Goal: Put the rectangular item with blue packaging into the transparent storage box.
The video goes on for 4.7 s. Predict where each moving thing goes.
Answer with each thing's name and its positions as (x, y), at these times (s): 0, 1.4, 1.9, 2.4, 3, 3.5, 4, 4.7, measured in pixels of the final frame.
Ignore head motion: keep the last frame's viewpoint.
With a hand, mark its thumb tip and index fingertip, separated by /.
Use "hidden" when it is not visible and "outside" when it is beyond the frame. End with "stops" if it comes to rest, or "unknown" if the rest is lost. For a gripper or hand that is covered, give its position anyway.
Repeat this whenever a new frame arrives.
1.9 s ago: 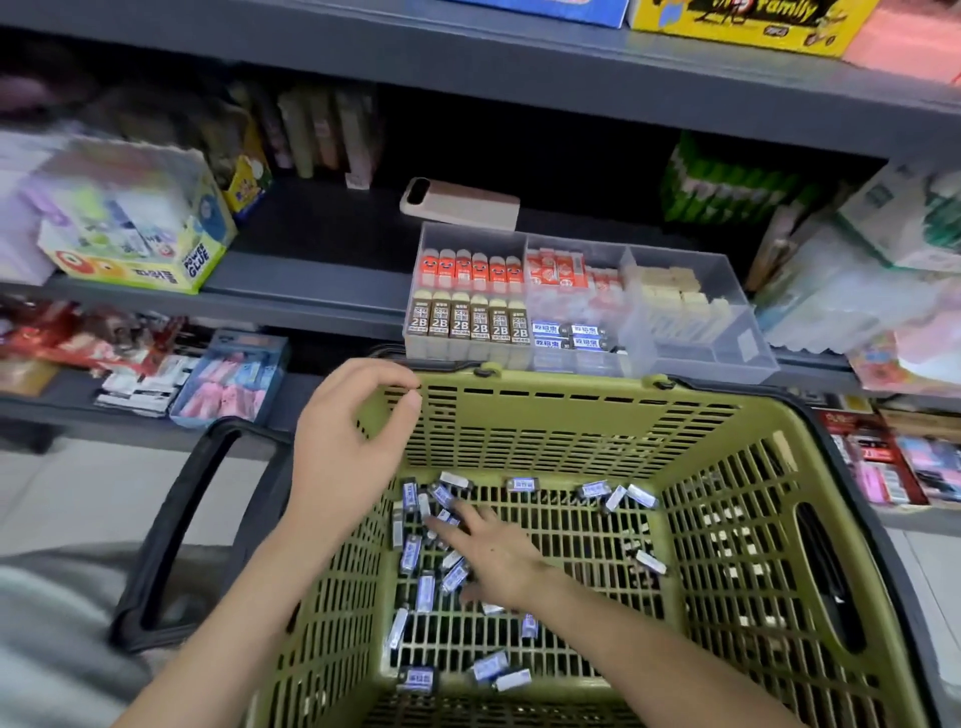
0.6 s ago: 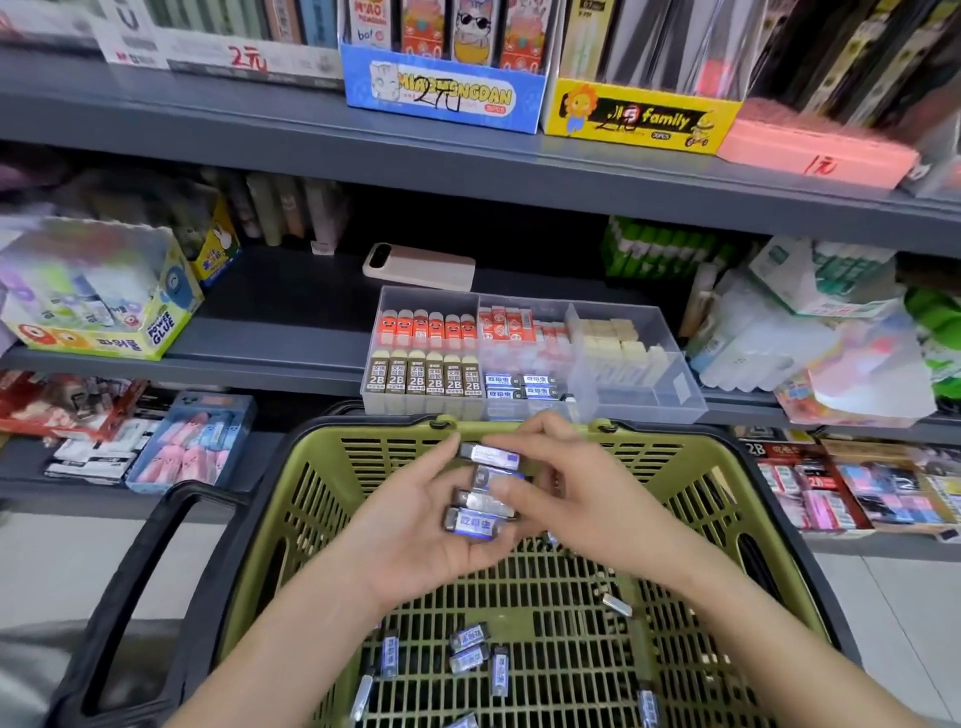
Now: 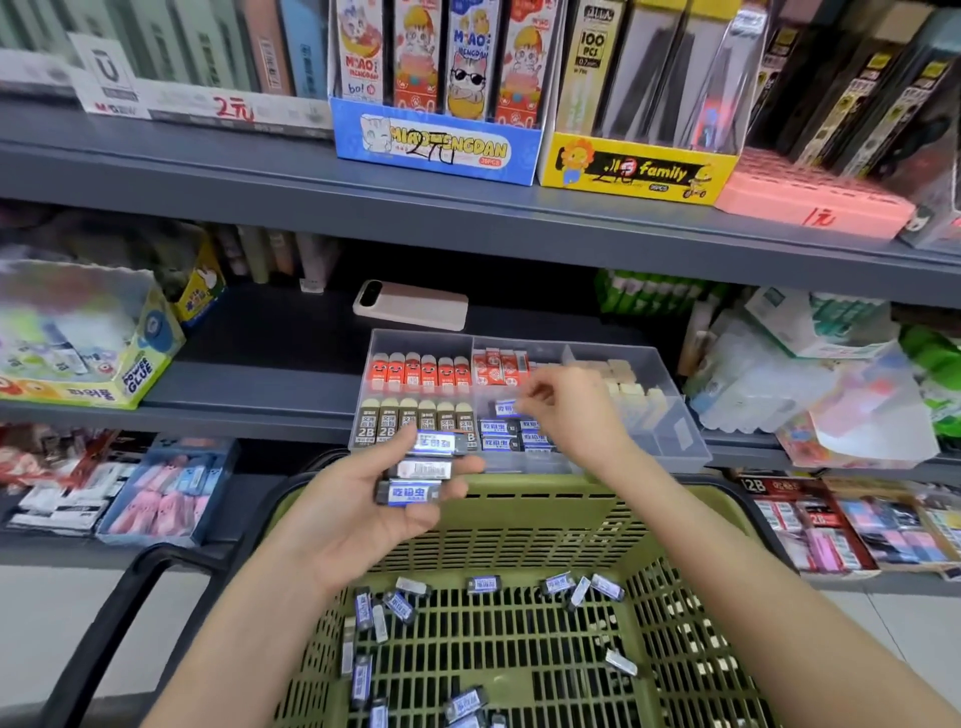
blue-labeled eraser: (434, 443) (499, 422) hidden hidden hidden hidden hidden hidden
blue-labeled eraser: (422, 468) (478, 476) (422, 482) (430, 471) (552, 407) hidden hidden hidden
blue-labeled eraser: (407, 492) (464, 495) (412, 501) (418, 491) (429, 479) (423, 464) (450, 472) hidden
left hand: (422, 430)/(462, 442) (491, 411)/(530, 467) (429, 431)/(469, 465) (431, 440)/(471, 444) (443, 499)/(470, 441) (436, 462)/(451, 449) (463, 473)/(478, 470) (419, 438)/(421, 431)
right hand: (517, 401)/(518, 403) (504, 387)/(495, 379) (507, 442)/(547, 454) (501, 424)/(494, 426) (564, 393)/(560, 399) (538, 430)/(538, 432) (448, 488)/(446, 460) (535, 422)/(531, 423)

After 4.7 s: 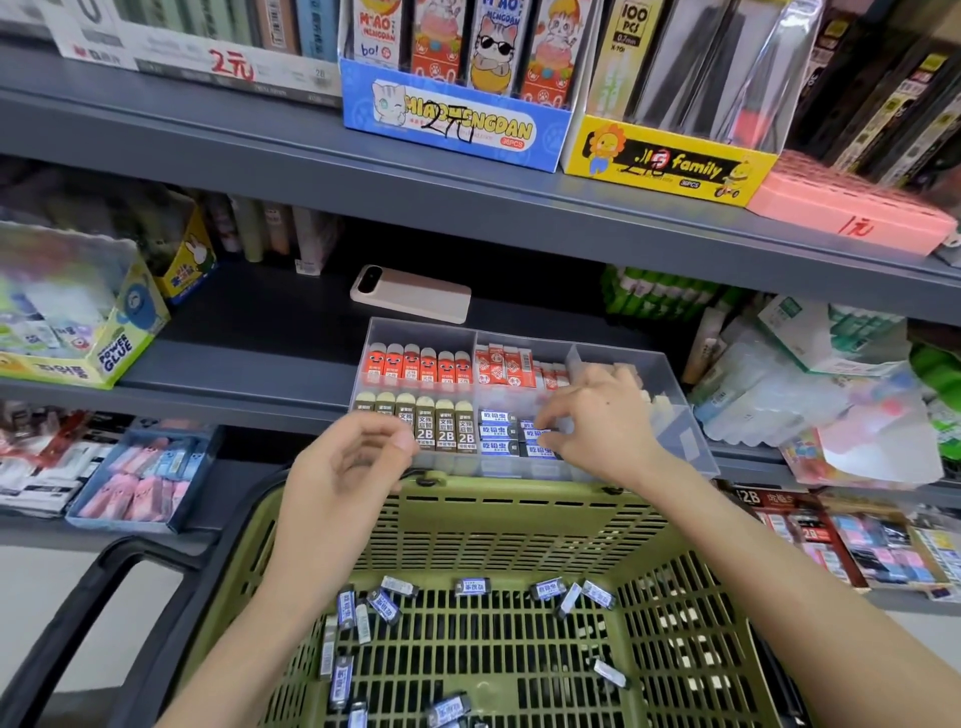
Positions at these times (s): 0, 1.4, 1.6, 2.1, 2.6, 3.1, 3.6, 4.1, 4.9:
blue-labeled eraser: hidden hidden hidden hidden hidden (468, 700) (484, 652) (572, 410) hidden
blue-labeled eraser: hidden hidden hidden hidden (409, 596) (376, 604) (370, 596) (415, 416) (429, 415)
blue-labeled eraser: hidden hidden hidden hidden hidden (377, 632) (370, 624) (423, 447) (437, 444)
blue-labeled eraser: hidden hidden hidden hidden hidden (356, 662) (352, 650) (410, 470) (424, 466)
blue-labeled eraser: hidden hidden hidden hidden hidden (363, 683) (351, 679) (409, 496) (419, 494)
left hand: (419, 439)/(420, 431) (294, 542)/(299, 522) (294, 547)/(298, 525) (303, 556)/(309, 532) (387, 562)/(431, 603) (397, 575)/(419, 606) (391, 560)/(418, 594) (391, 361)/(469, 411) (412, 371)/(481, 414)
right hand: (537, 425)/(532, 426) (359, 692)/(378, 647) outside/(375, 670) outside/(382, 710) outside/(390, 635) (487, 689)/(463, 652) (467, 660)/(455, 612) (569, 399)/(594, 395) (555, 397)/(566, 399)

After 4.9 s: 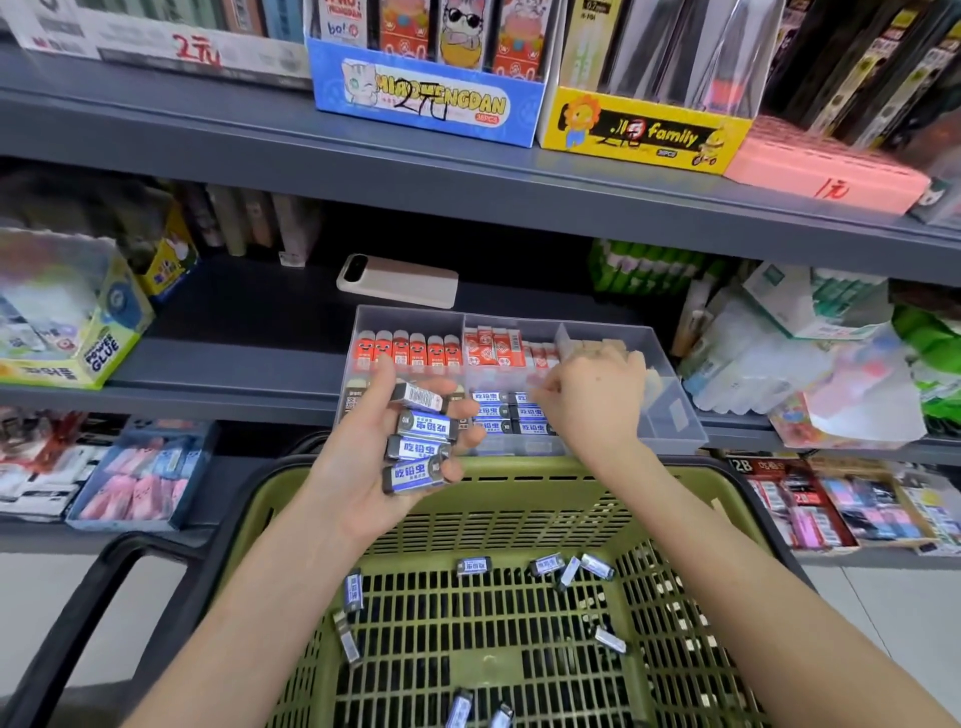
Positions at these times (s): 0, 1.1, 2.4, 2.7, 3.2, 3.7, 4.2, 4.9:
blue-labeled eraser: (428, 425) (415, 389) hidden hidden hidden hidden hidden hidden
blue-labeled eraser: (416, 447) (403, 409) (433, 348) (450, 350) (511, 362) hidden hidden hidden
blue-labeled eraser: (413, 474) (408, 431) (425, 369) (441, 374) (459, 334) (451, 334) (500, 352) (555, 354)
left hand: (400, 354)/(470, 394) (421, 373)/(436, 354) (437, 343)/(449, 318) (448, 341)/(463, 320) (457, 326)/(481, 311) (467, 322)/(462, 330) (511, 352)/(499, 347) (501, 411)/(488, 406)
right hand: (545, 375)/(556, 377) (493, 407)/(509, 430) (498, 404)/(510, 414) (509, 359)/(502, 357) (504, 372)/(510, 353) (508, 395)/(492, 401) (510, 362)/(512, 339) (552, 358)/(560, 341)

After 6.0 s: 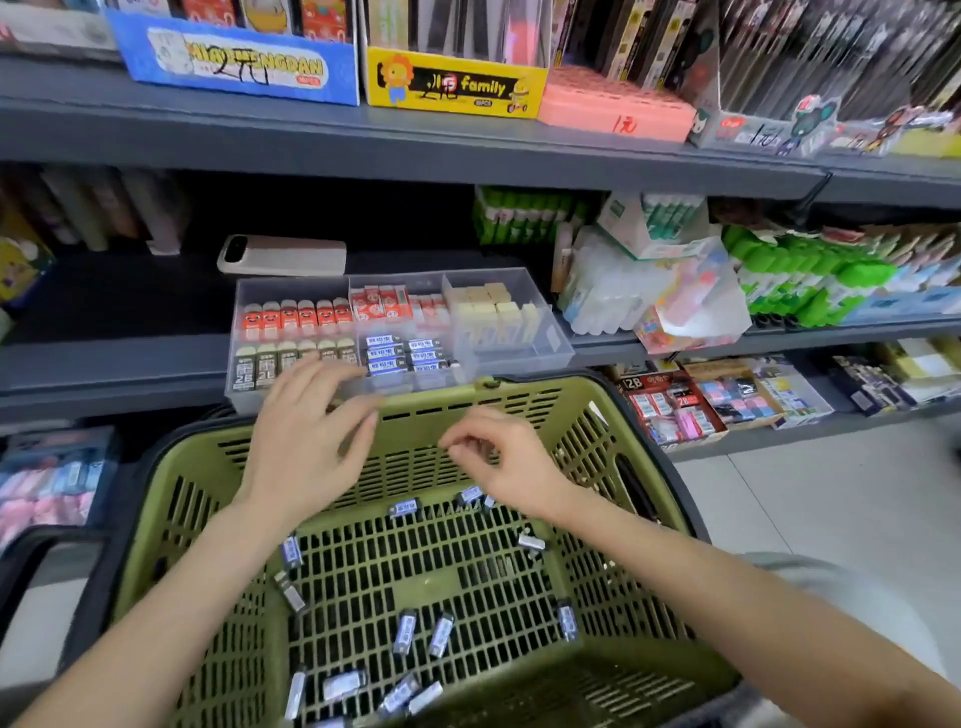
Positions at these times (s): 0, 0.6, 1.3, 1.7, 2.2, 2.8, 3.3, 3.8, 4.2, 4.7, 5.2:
blue-labeled eraser: hidden hidden hidden hidden hidden (463, 510) (471, 354) hidden hidden hidden hidden
blue-labeled eraser: hidden hidden hidden hidden hidden (394, 500) (381, 423) (314, 318) (343, 328) (428, 331) hidden
bunch of blue-labeled erasers: hidden hidden hidden hidden (434, 516) (395, 539) (361, 469) (314, 371) (342, 382) (330, 375) (323, 353)
left hand: (372, 408)/(375, 400) (397, 540)/(402, 542) (416, 548)/(417, 503) (422, 536)/(409, 504) (409, 488)/(445, 501) (404, 487)/(425, 514) (397, 400)/(421, 450) (324, 290)/(368, 338) (345, 296)/(391, 355) (344, 317)/(379, 347) (325, 304)/(358, 318)
right hand: (450, 449)/(439, 441) (442, 634)/(412, 610) (509, 492)/(509, 480) (469, 517)/(487, 486) (420, 527)/(420, 492) (462, 516)/(465, 496) (471, 371)/(469, 350) (442, 358)/(423, 361) (406, 315)/(404, 328) (438, 328)/(441, 318) (427, 352)/(420, 354)

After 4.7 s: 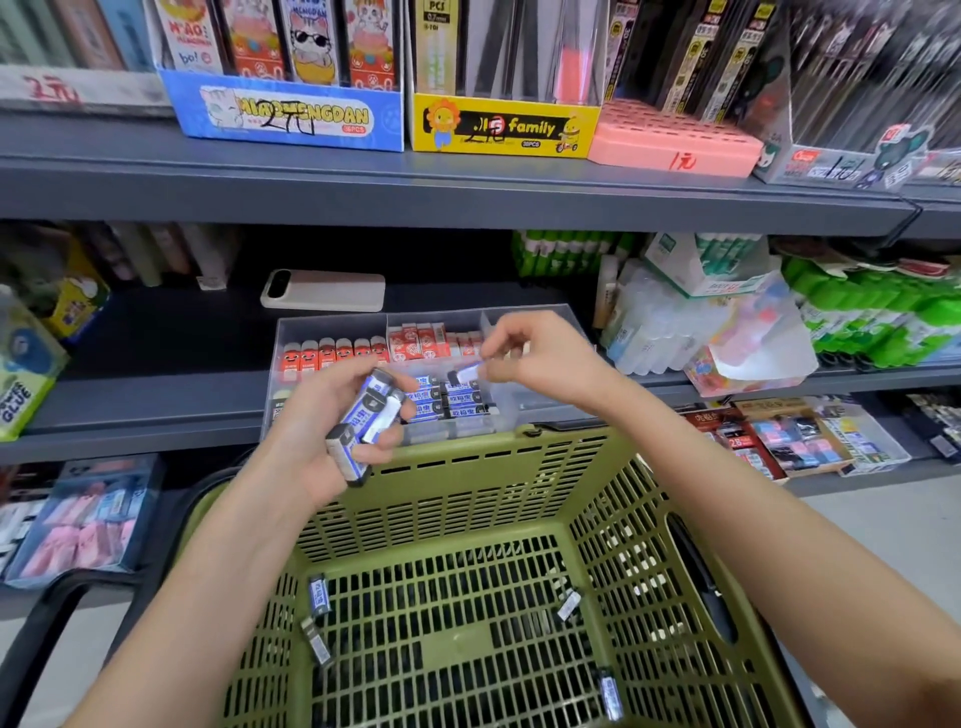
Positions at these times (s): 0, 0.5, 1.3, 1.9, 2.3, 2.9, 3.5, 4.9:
bunch of blue-labeled erasers: (365, 422) (359, 398) (399, 383) (359, 385) (379, 389) (398, 379) (422, 387) (388, 386)
left hand: (381, 360)/(416, 394) (362, 346)/(395, 363) (362, 336)/(398, 347) (327, 338)/(372, 348) (372, 352)/(397, 355) (402, 349)/(417, 336) (462, 348)/(464, 368) (371, 340)/(415, 361)
right hand: (477, 371)/(480, 360) (464, 393)/(458, 395) (418, 393)/(424, 363) (448, 391)/(445, 373) (473, 368)/(449, 363) (428, 382)/(430, 369) (455, 337)/(456, 328) (469, 359)/(462, 344)

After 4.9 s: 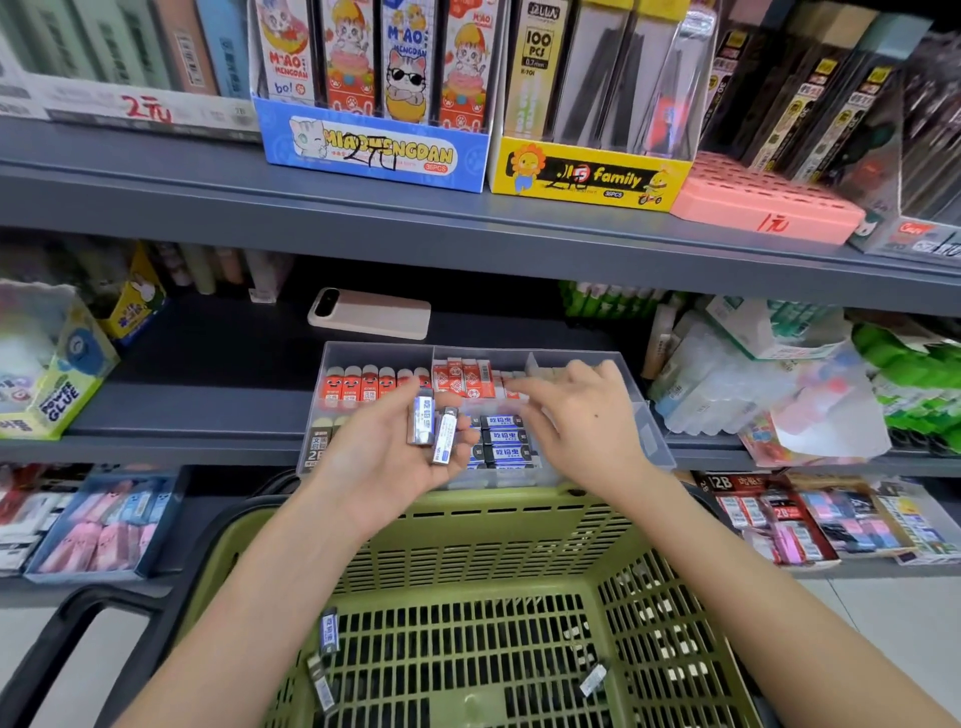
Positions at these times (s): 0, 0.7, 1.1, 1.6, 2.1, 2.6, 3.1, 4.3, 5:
bunch of blue-labeled erasers: (432, 428) (454, 417) (467, 422) (485, 406) hidden hidden hidden hidden hidden
blue-labeled eraser: (329, 632) (329, 632) (329, 632) (329, 632) (329, 632) (329, 632) (383, 640) (426, 694) (397, 662)
dark 2B eraser: (320, 683) (320, 683) (320, 683) (320, 683) (320, 683) (320, 683) (367, 643) (401, 722) (413, 656)
blue-labeled eraser: hidden hidden hidden hidden hidden hidden hidden outside (433, 654)
left hand: (420, 377)/(464, 405) (464, 382)/(483, 394) (468, 399)/(472, 395) (479, 394)/(473, 392) (393, 474)/(388, 436) (258, 599)/(255, 549) (316, 589)/(318, 565) (463, 673)/(464, 675) (430, 621)/(435, 608)
right hand: (516, 405)/(510, 388) (545, 428)/(537, 388) (531, 428)/(516, 430) (479, 422)/(466, 401) (457, 458)/(444, 451) (322, 701)/(331, 624) (367, 671)/(356, 624) outside (387, 701)/(409, 656)

